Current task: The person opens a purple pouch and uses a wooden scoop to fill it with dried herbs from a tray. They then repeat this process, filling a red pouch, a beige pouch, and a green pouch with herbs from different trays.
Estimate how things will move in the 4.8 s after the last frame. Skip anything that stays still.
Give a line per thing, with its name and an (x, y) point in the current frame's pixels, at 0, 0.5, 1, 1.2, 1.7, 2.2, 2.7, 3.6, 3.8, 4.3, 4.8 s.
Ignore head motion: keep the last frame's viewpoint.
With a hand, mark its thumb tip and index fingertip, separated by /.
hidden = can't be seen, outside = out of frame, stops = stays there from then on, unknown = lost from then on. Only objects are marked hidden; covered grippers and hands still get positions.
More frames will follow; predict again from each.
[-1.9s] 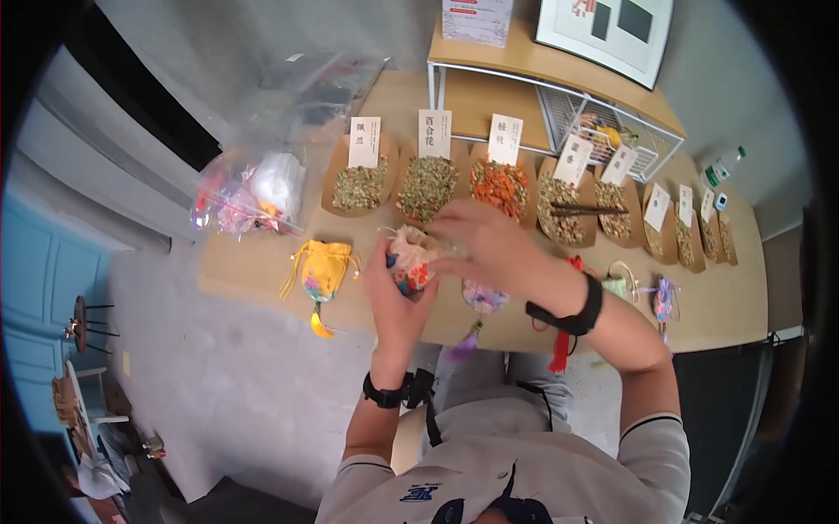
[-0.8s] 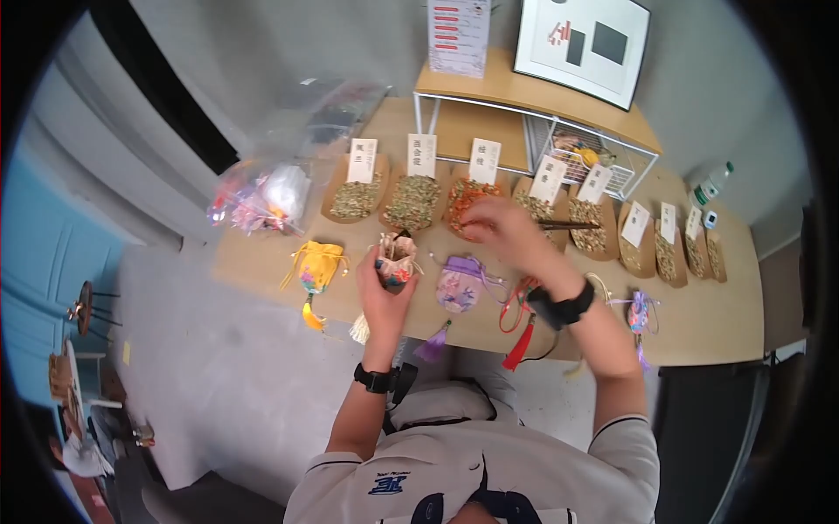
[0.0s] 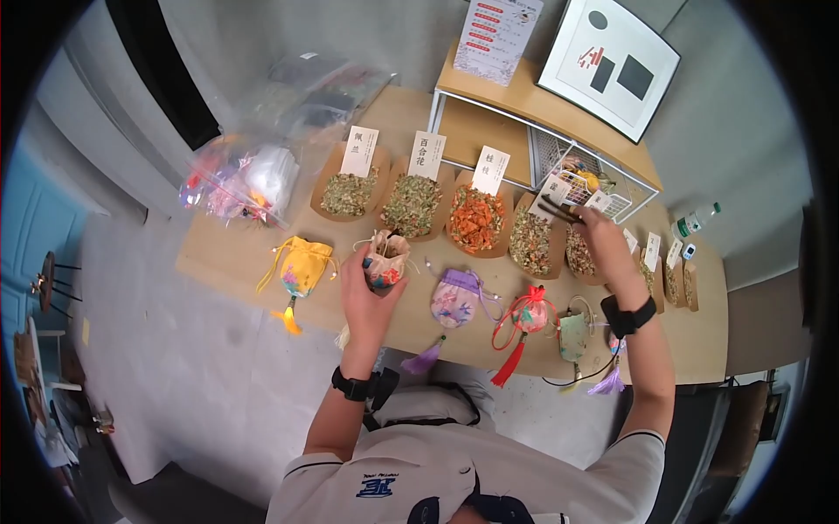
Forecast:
dark wooden tongs (scoop): (566, 214) (442, 175) (440, 189) (437, 191) (434, 193) (441, 201) (421, 228) (442, 209) (412, 221) (399, 277) (389, 249)
right hand: (577, 229)/(575, 218) (452, 176)/(450, 171) (444, 190)/(444, 185) (439, 194)/(445, 187) (435, 200)/(449, 195) (447, 204)/(459, 198) (429, 232)/(444, 222) (444, 230)/(438, 203) (409, 237)/(401, 226) (407, 294)/(408, 287) (396, 266)/(395, 259)

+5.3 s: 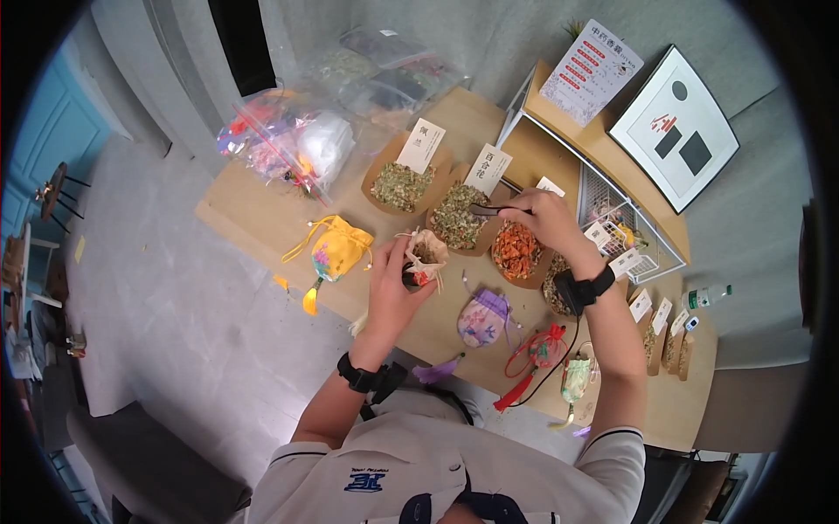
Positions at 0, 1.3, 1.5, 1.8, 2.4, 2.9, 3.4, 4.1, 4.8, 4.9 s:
beige floral drawstring pouch: (423, 259) (431, 252) (433, 254) (433, 253) (434, 254) (431, 256) (430, 253) (433, 252) stops
dark wooden tongs (scoop): (498, 210) (476, 225) (486, 215) (494, 214) (462, 236) (463, 240) (511, 199) (494, 224) stops
right hand: (502, 217)/(505, 207) (481, 233)/(498, 230) (489, 225)/(507, 224) (498, 222)/(509, 218) (470, 248)/(490, 240) (476, 248)/(489, 237) (512, 207)/(520, 206) (497, 231)/(515, 224) (495, 223)/(513, 221) (494, 225)/(513, 225)

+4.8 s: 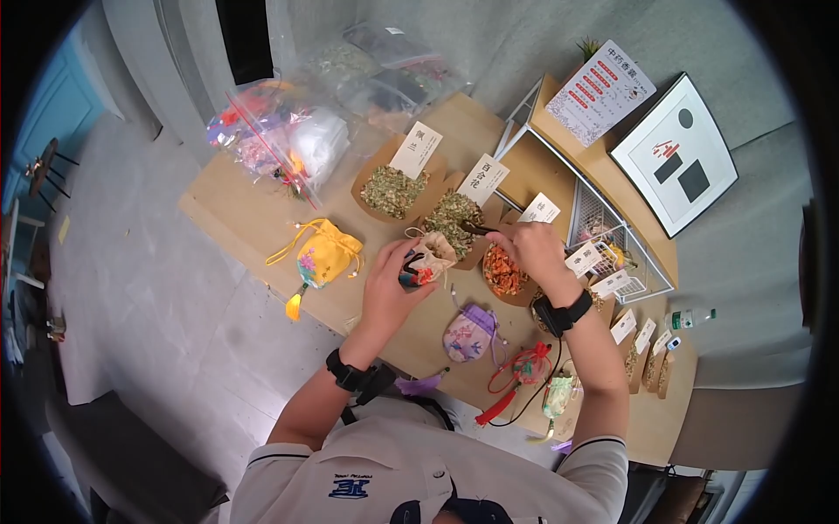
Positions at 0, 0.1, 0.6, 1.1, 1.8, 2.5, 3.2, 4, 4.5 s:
dark wooden tongs (scoop): (486, 231) (485, 232) (459, 249) (486, 240) (472, 249) (465, 254) (485, 220) (471, 240) (479, 234)
right hand: (489, 238)/(507, 237) (487, 240)/(506, 240) (470, 260)/(488, 251) (487, 244)/(504, 241) (469, 257)/(491, 255) (475, 263)/(497, 260) (486, 224)/(496, 221) (468, 248)/(491, 249) (483, 242)/(504, 242)

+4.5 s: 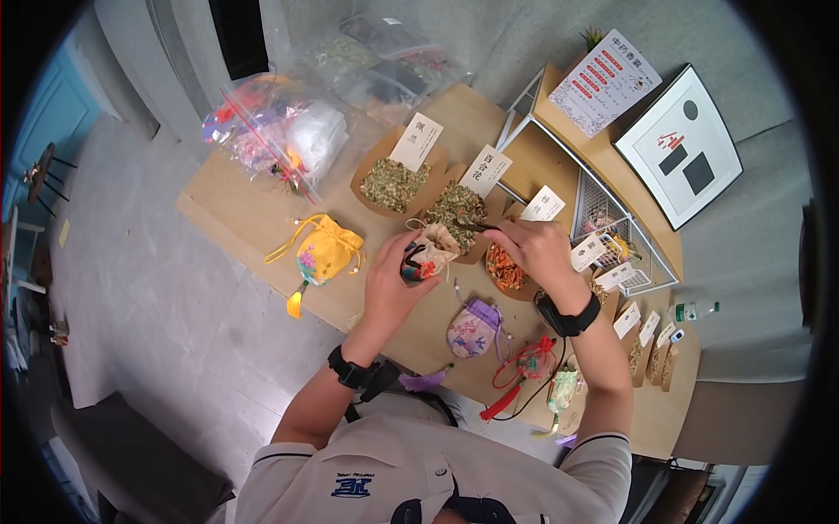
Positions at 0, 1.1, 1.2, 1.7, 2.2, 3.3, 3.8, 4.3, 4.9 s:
right hand: (486, 236)/(508, 236) (468, 222)/(480, 217) (470, 228)/(481, 220) (465, 235)/(488, 237) (486, 235)/(509, 235) (481, 238)/(496, 236) (470, 245)/(494, 246) (485, 224)/(500, 225) (477, 246)/(500, 241)

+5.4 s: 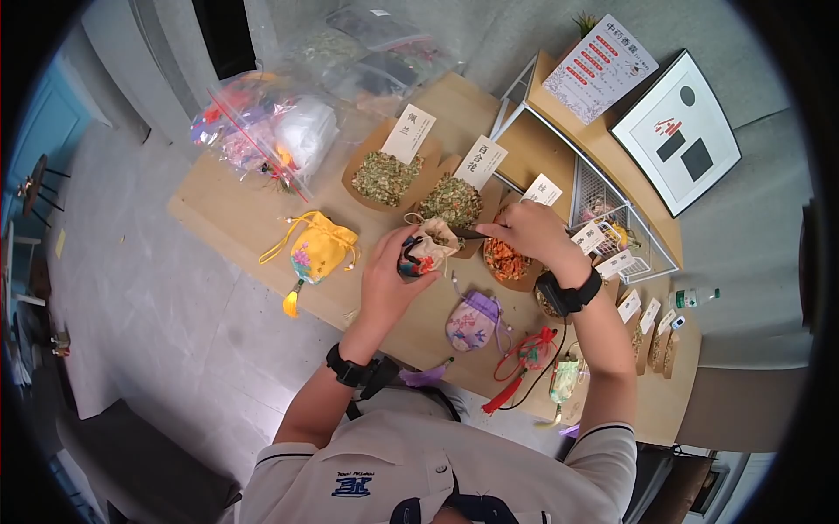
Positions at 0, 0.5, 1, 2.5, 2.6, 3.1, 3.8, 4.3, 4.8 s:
dark wooden tongs (scoop): (477, 233) (468, 226) (477, 210) (466, 221) (466, 223) (475, 209) (489, 215) (464, 222) (462, 212)
right hand: (479, 233)/(504, 234) (460, 233)/(485, 236) (481, 213)/(505, 218) (462, 229)/(491, 229) (462, 229)/(492, 233) (481, 216)/(504, 219) (490, 220)/(517, 222) (460, 225)/(485, 230) (467, 216)/(488, 223)

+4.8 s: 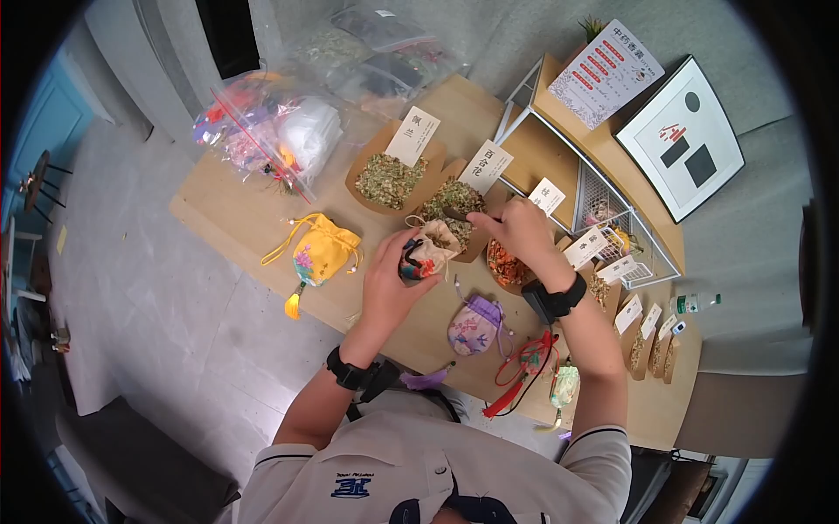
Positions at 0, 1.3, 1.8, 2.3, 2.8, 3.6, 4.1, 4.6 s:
dark wooden tongs (scoop): (465, 216) (471, 208) (468, 221) (468, 211) (463, 242) (478, 223) (458, 216) (473, 210)
right hand: (471, 220)/(492, 228) (473, 212)/(498, 218) (465, 230)/(494, 232) (471, 217)/(495, 226) (468, 254)/(491, 245) (477, 222)/(509, 232) (460, 217)/(489, 228) (479, 213)/(502, 225)

